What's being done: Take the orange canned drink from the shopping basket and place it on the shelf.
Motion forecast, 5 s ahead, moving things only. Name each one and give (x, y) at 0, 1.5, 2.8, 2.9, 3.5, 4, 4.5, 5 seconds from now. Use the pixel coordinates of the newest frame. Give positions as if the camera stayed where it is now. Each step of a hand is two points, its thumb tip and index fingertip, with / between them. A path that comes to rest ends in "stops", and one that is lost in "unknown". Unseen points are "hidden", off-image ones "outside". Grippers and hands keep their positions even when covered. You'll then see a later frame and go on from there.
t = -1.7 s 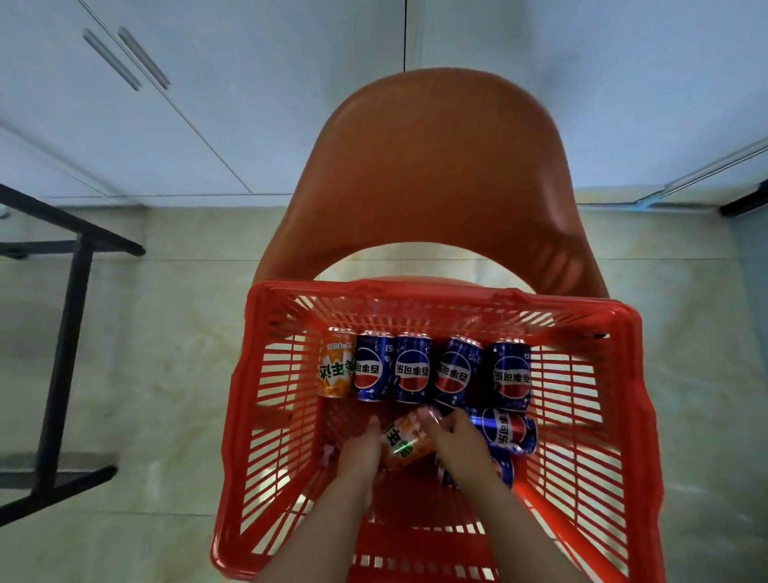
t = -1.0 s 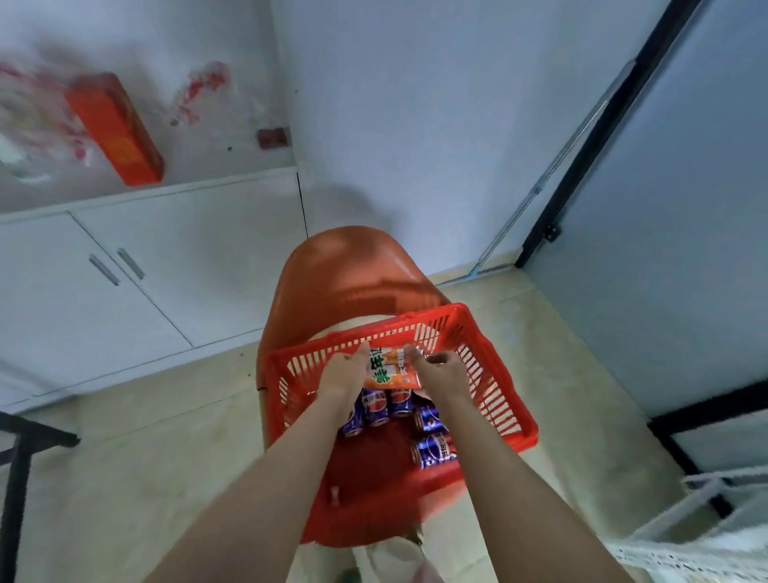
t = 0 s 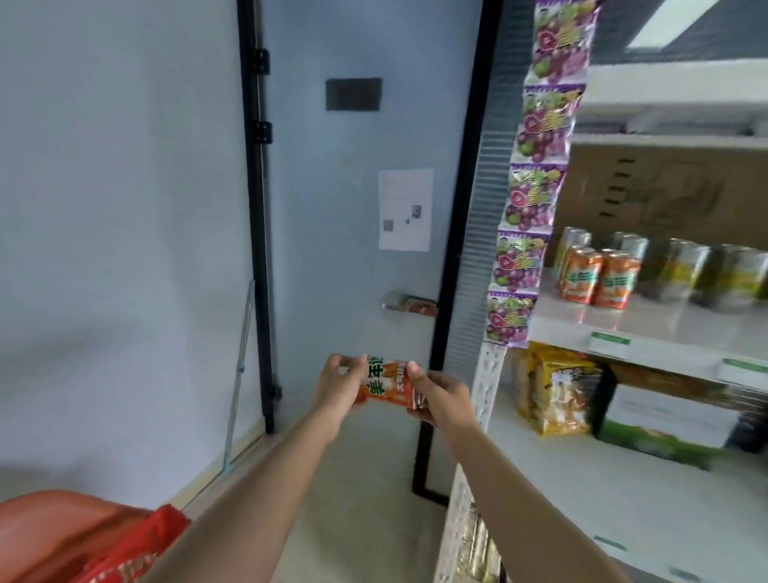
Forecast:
orange Mirinda can: (391, 382) (634, 286) (595, 286) (594, 287) (595, 287) stops
left hand: (366, 356)/(360, 365) (645, 263)/(640, 256) (607, 267)/(604, 262) (607, 268)/(604, 262) (608, 268)/(603, 262) (613, 250)/(602, 241) (599, 291)/(596, 293) (417, 364)/(419, 373)
right hand: (407, 367)/(410, 378) (620, 308)/(629, 300) (588, 297)/(601, 286) (587, 297)/(599, 287) (591, 302)/(595, 294) (631, 286)/(625, 288) (666, 302)/(651, 310) (502, 365)/(496, 381)

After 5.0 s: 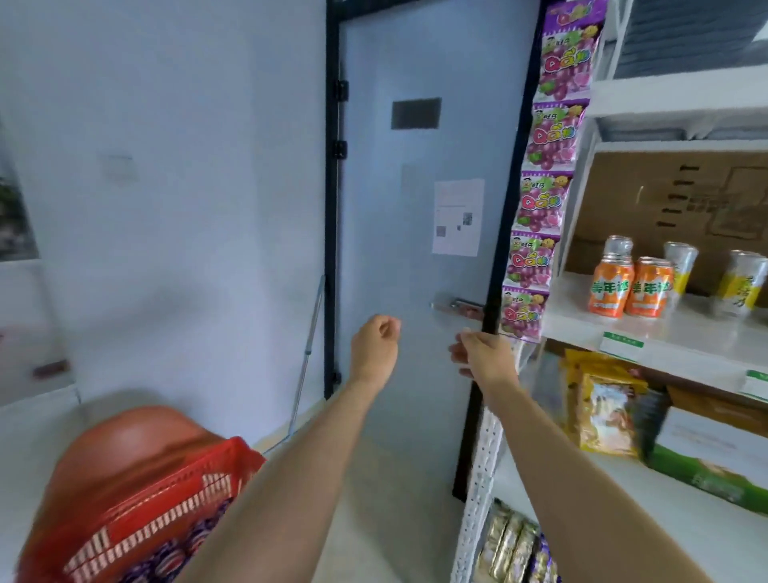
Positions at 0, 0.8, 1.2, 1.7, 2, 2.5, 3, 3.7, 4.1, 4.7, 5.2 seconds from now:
orange Mirinda can: hidden outside outside outside outside outside (119, 568) (155, 460) (223, 400) (461, 384) (636, 359)
left hand: (395, 326)/(398, 334) (85, 413)/(93, 412) (85, 459)/(91, 464) (80, 570)/(77, 582) outside outside (102, 569)/(105, 574) (128, 455)/(121, 469) (195, 389)/(205, 406) (444, 359)/(442, 367) (639, 337)/(604, 325)
right hand: (463, 333)/(454, 343) (144, 387)/(133, 398) (143, 436)/(136, 448) (108, 520)/(109, 531) (86, 562)/(90, 578) outside (114, 529)/(129, 532) (153, 430)/(171, 444) (232, 376)/(241, 393) (481, 367)/(485, 387) (670, 366)/(642, 371)

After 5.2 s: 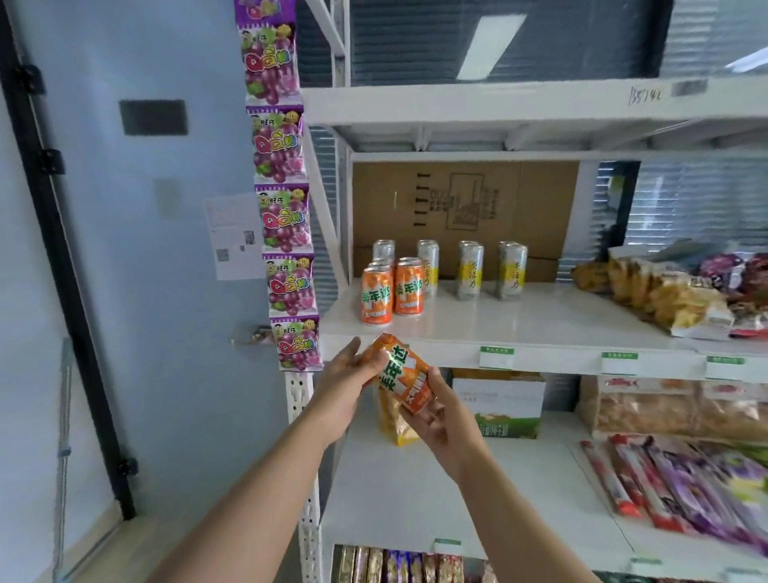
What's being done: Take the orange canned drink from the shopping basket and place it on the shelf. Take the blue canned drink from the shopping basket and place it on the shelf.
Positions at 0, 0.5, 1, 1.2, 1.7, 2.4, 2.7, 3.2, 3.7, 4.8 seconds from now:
orange Mirinda can: (401, 371) (422, 299) (418, 303) (417, 302) (409, 297) (409, 295) (408, 295) (412, 293) (412, 293) hidden
left hand: (392, 355)/(372, 341) (424, 277)/(423, 263) (429, 284)/(426, 273) (425, 280)/(423, 277) (415, 278)/(415, 272) (414, 278)/(415, 271) (414, 278)/(414, 268) (384, 263)/(382, 263) (284, 353)/(285, 356) outside
right hand: (426, 372)/(410, 380) (417, 311)/(424, 308) (415, 319)/(419, 309) (414, 322)/(419, 309) (403, 310)/(413, 308) (406, 310)/(414, 309) (407, 312)/(416, 309) (437, 291)/(433, 293) (339, 336)/(333, 342) outside

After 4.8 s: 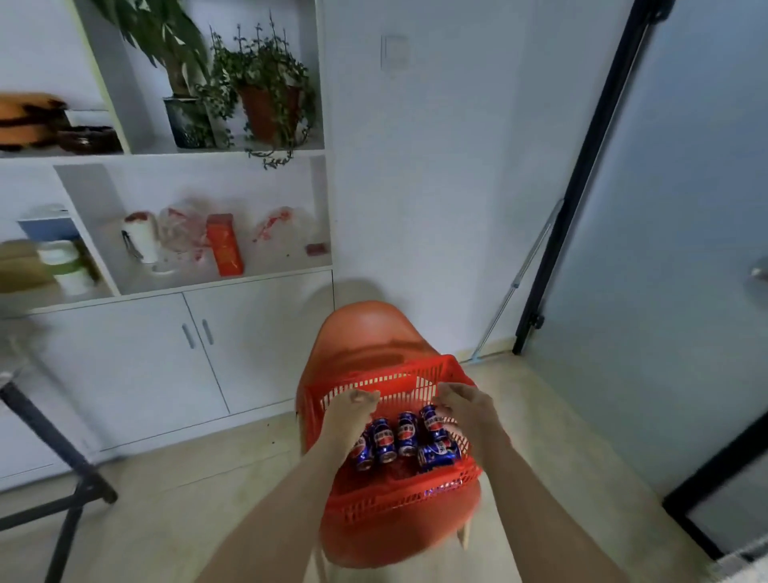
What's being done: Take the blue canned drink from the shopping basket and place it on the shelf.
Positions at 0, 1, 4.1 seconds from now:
left hand: (380, 392)/(378, 402) (348, 424)/(351, 431) unknown
right hand: (438, 387)/(435, 392) (366, 417)/(365, 431) unknown

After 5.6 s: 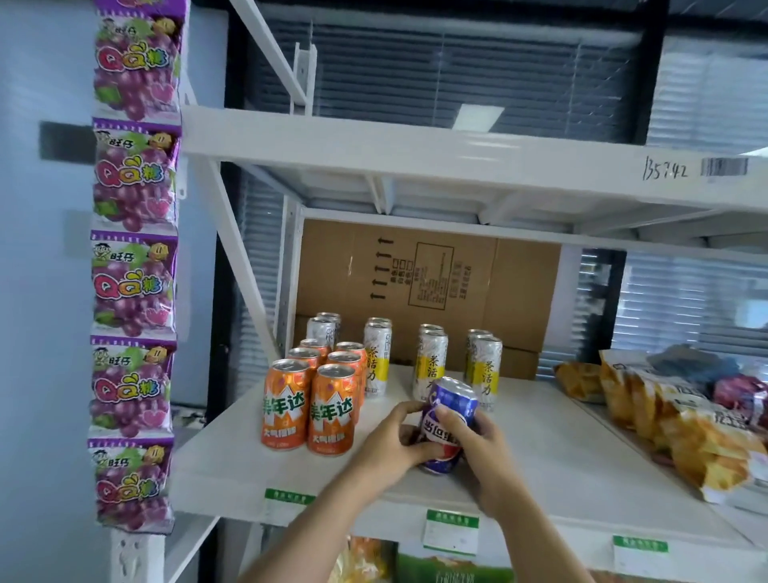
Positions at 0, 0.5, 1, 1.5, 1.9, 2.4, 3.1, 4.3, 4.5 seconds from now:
blue Pepsi can: (445, 426) (452, 412) (427, 421) (418, 427) (404, 415) (395, 389) (384, 382) stops
left hand: (450, 447)/(432, 409) (433, 395)/(426, 390) (451, 377)/(443, 364) (419, 385)/(426, 379) (408, 382)/(412, 376) (396, 363)/(398, 357) (385, 357)/(387, 352) (368, 316)/(372, 307) (321, 356)/(329, 355)
right hand: (440, 402)/(439, 402) (461, 408)/(458, 404) (417, 443)/(421, 422) (408, 454)/(423, 420) (399, 439)/(410, 414) (389, 406)/(401, 388) (383, 409)/(393, 395) (426, 354)/(410, 366) (406, 393)/(391, 403)

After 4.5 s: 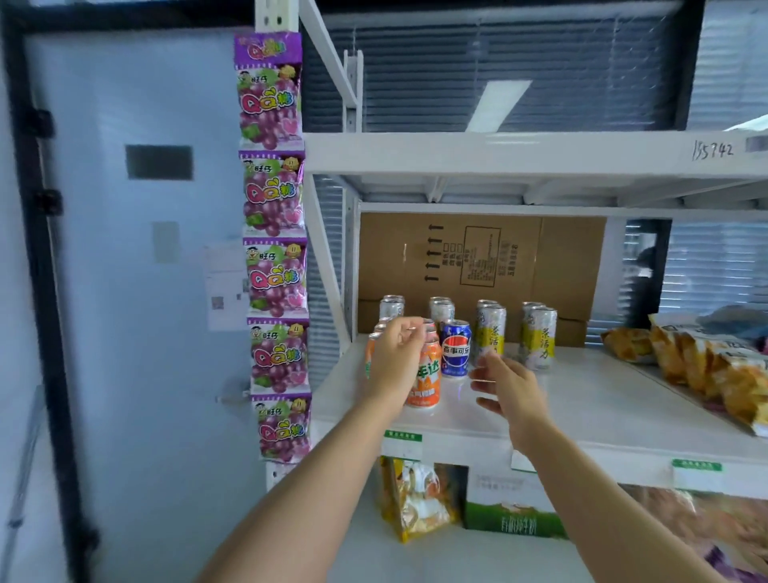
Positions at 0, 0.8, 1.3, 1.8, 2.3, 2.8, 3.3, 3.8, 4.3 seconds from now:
left hand: (422, 324)/(426, 323) outside unknown
right hand: (490, 351)/(476, 360) outside unknown

